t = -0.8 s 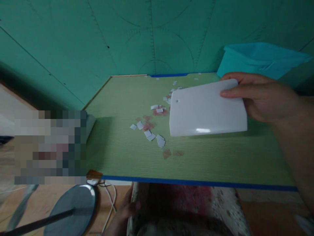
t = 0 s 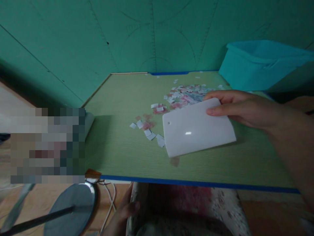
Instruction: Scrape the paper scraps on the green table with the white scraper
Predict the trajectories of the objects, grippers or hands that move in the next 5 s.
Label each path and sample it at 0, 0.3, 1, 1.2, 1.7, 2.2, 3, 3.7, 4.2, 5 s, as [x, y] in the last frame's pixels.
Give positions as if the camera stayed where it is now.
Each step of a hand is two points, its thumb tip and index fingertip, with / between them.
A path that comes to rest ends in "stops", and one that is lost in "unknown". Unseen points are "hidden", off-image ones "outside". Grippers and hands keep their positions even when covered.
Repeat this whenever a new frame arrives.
white plastic scraper: [199, 128] [210, 103] [200, 120] [196, 126] [196, 129] [185, 144] [181, 154] [181, 154] [197, 93] [209, 107]
clump of pink paper scraps: [175, 161] [175, 161] [175, 161] [175, 161] [175, 161] [182, 171] [184, 176] hidden hidden hidden
left hand: [137, 201]/[138, 187] [139, 201]/[142, 182] [139, 201]/[139, 175] [138, 201]/[139, 179] [138, 201]/[137, 178] [140, 201]/[142, 180] stops
right hand: [207, 111]/[204, 109] [223, 92]/[222, 88] unknown

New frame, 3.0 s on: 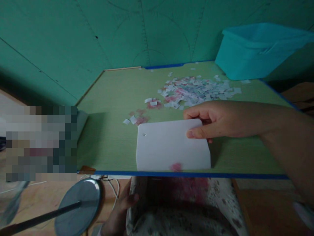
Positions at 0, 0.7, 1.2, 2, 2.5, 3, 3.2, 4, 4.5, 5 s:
white plastic scraper: [173, 146] [172, 147] [188, 83] [201, 97] [208, 80] [204, 86] [202, 88] [190, 93] [198, 94] [201, 89]
right hand: [187, 139]/[193, 138] [190, 140]/[194, 138] [208, 63]/[212, 74] [205, 74]/[209, 85] [224, 53]/[230, 63] unknown

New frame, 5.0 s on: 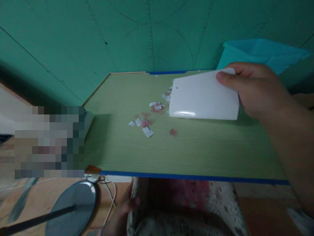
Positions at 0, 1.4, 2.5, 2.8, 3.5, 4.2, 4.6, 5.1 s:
white plastic scraper: [205, 96] [203, 92] [183, 112] [183, 121] [180, 114] [177, 117] [201, 98] [219, 87]
clump of pink paper scraps: [173, 132] [173, 132] [173, 132] [174, 143] [179, 167] stops
left hand: [141, 198]/[146, 177] [140, 197]/[138, 186] [141, 197]/[140, 178] [140, 197]/[137, 185] [139, 198]/[142, 180] [140, 197]/[143, 177] [140, 198]/[139, 186] [139, 199]/[143, 179]
right hand: [215, 73]/[220, 85] [215, 74]/[220, 86] [197, 102]/[197, 106] [196, 112]/[202, 116] [195, 107]/[196, 113] [191, 105]/[194, 111] [213, 82]/[216, 90] [233, 67]/[239, 72]

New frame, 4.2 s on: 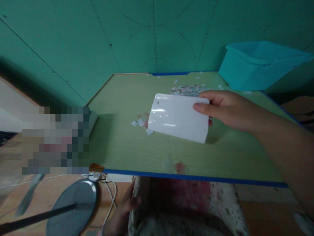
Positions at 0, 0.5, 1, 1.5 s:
white plastic scraper: [179, 118] [203, 99] [221, 89] [216, 81]
left hand: [141, 197]/[144, 177] [141, 198]/[140, 185] [140, 198]/[144, 179] [141, 196]/[139, 185]
right hand: [193, 106]/[196, 113] [215, 84]/[218, 91] [235, 70]/[242, 74] [221, 74]/[220, 73]

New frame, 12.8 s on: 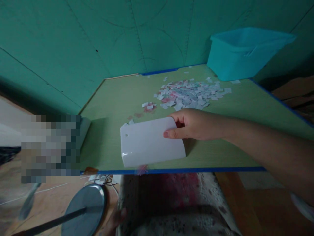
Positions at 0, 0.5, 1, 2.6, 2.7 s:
white plastic scraper: [152, 142] [153, 132] [157, 97] [163, 122] [165, 124]
right hand: [165, 137]/[162, 139] [166, 124]/[163, 126] [171, 100]/[167, 97] [179, 112]/[174, 116] [181, 111]/[176, 116]

